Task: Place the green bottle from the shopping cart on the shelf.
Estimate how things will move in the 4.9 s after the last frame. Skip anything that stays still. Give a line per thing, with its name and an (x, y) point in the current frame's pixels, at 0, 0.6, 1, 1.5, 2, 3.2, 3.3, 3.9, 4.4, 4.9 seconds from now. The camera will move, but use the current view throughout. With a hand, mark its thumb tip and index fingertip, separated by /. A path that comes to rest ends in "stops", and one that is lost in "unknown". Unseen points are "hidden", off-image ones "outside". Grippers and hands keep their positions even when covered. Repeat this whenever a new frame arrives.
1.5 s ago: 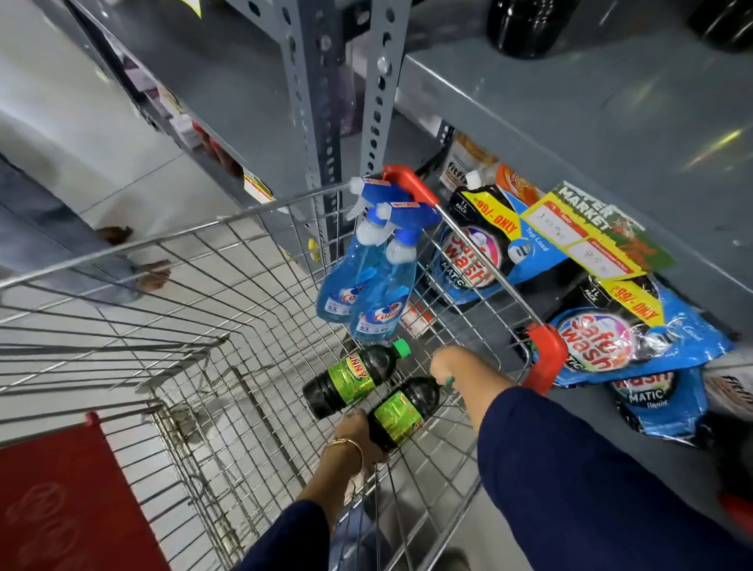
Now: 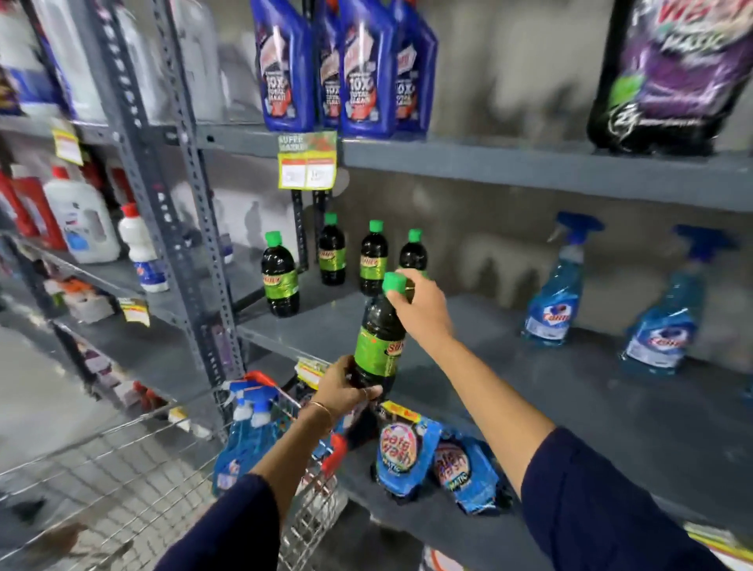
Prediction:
dark bottle with green label and cap: (380, 339) (365, 308) (343, 288) stops
dark bottle with green label and cap: (248, 542) (248, 542) (248, 542) (248, 542) (248, 542) (241, 515) (234, 501) (270, 405) (320, 331) (371, 312)
left hand: (383, 392)/(368, 369) (365, 340)/(355, 316) (341, 314)/(333, 292) (287, 333)/(286, 322) (204, 489)/(196, 482) (222, 549)/(213, 526) (221, 536)/(210, 514) (265, 438)/(243, 417) (316, 372)/(293, 349) (386, 343)/(357, 328)
right hand: (390, 291)/(396, 270) (363, 276)/(375, 261) (339, 255)/(351, 241) (328, 279)/(328, 260) (269, 423)/(262, 422) (264, 475)/(266, 470) (257, 458)/(259, 455) (309, 352)/(314, 349) (345, 288)/(354, 287) (366, 278)/(372, 259)

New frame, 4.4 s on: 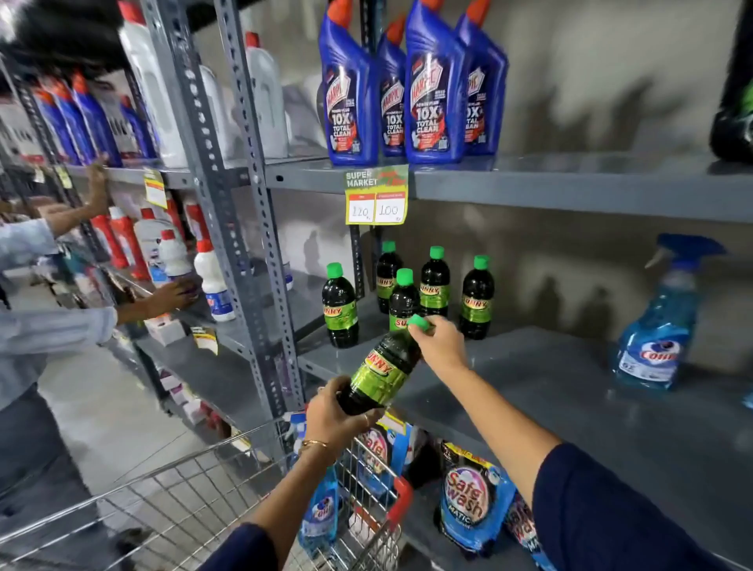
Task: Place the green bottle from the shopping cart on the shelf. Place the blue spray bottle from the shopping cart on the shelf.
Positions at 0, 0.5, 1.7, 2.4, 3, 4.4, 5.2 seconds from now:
dark bottle with green label and cap: (384, 370) (436, 347) (443, 348) stops
blue spray bottle: (319, 504) (319, 504) (319, 504) (317, 488) (318, 503) (578, 407) (672, 389)
left hand: (382, 416)/(356, 388) (454, 383)/(421, 364) (305, 432)/(297, 423) (302, 505)/(294, 494) (311, 524)/(305, 503) (562, 418)/(545, 400) (644, 409)/(634, 382)
right hand: (411, 324)/(419, 323) (433, 313)/(438, 292) (330, 384)/(327, 370) (321, 437)/(322, 411) (314, 465)/(316, 451) (638, 294)/(621, 281) (737, 298)/(721, 271)

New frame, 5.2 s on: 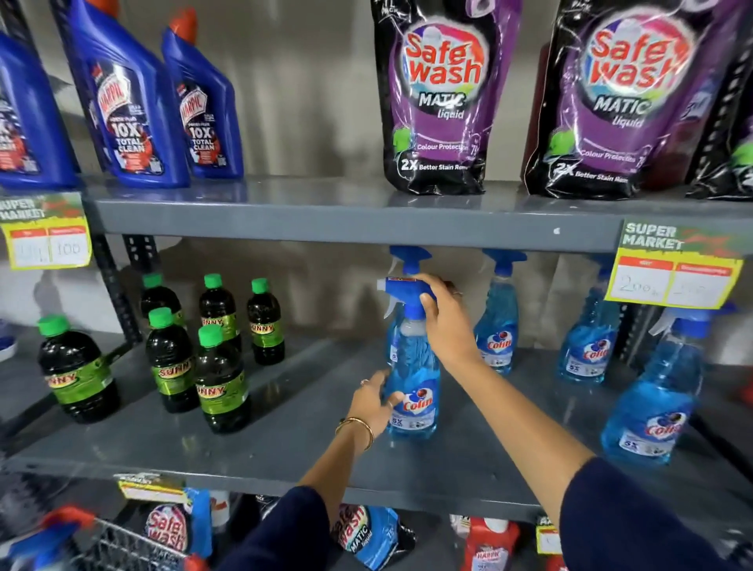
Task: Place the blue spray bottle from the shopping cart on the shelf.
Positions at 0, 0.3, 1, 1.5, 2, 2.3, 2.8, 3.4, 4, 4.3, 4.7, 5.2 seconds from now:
blue spray bottle: (413, 371) (428, 372) stops
blue spray bottle: (41, 550) (41, 550) (41, 550) (41, 550) outside outside outside outside (304, 448) (446, 417) (527, 385) (529, 367)
left hand: (397, 393)/(391, 372) (390, 396)/(379, 372) (160, 459)/(161, 459) (19, 564)/(23, 565) outside outside outside outside (312, 443)/(300, 421) (449, 412)/(434, 396) (531, 392)/(514, 376) (531, 369)/(518, 359)
right hand: (426, 293)/(416, 273) (426, 298)/(422, 271) (210, 364)/(198, 355) (71, 461)/(59, 460) (46, 547)/(41, 515) (72, 543)/(44, 517) (39, 569)/(34, 564) (40, 501)/(25, 487) (301, 338)/(291, 319) (445, 305)/(435, 290) (542, 322)/(533, 289) (559, 338)/(562, 292)

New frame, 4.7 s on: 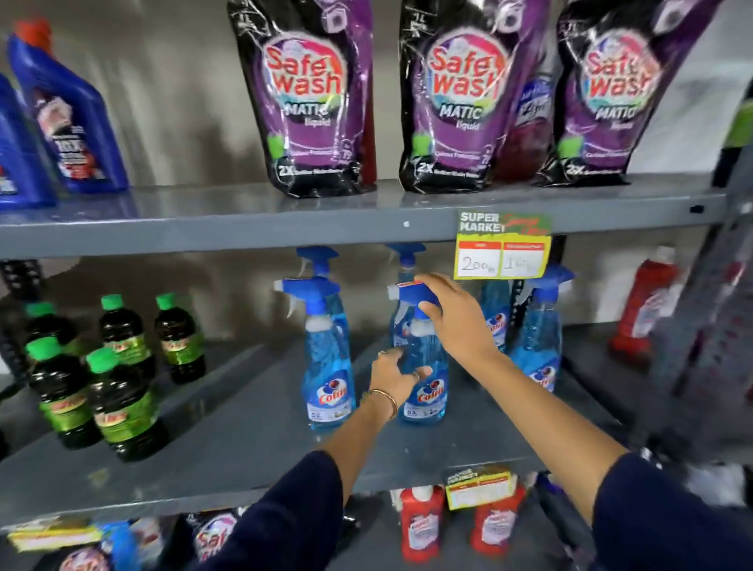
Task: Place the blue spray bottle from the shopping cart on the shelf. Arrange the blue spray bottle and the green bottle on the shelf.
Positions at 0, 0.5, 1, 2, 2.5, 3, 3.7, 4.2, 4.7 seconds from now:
blue spray bottle: (422, 363) (427, 346) (427, 351) (427, 347) (431, 357) (434, 363) stops
left hand: (429, 368)/(416, 356) (431, 348)/(421, 340) (407, 357)/(405, 345) (364, 464)/(350, 431) (364, 463)/(350, 431) (364, 463)/(351, 431) (327, 467)/(310, 436) (312, 476)/(277, 428) (306, 484)/(278, 426)
right hand: (425, 304)/(416, 276) (446, 316)/(443, 276) (453, 366)/(463, 331) (398, 395)/(451, 372) (401, 406)/(456, 382) (402, 410)/(461, 388) (384, 420)/(395, 406) (314, 426)/(353, 394) (298, 411)/(357, 380)

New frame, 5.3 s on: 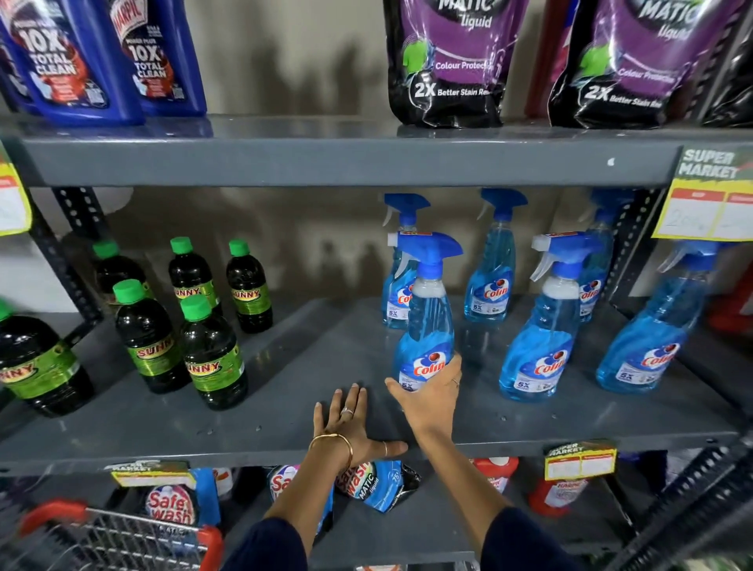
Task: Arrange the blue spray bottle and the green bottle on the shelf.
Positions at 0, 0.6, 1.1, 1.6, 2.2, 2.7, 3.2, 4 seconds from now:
left hand: (405, 446)/(363, 384) (379, 445)/(344, 386) (296, 442)/(278, 397) (201, 450)/(186, 413) (202, 444)/(174, 409) (202, 441)/(173, 407) (191, 446)/(125, 413) (155, 459)/(86, 417)
right hand: (385, 380)/(448, 350) (400, 399)/(434, 371) (331, 391)/(334, 379) (228, 393)/(253, 364) (201, 399)/(234, 357) (204, 404)/(237, 347) (164, 418)/(158, 388) (146, 387)/(187, 337)

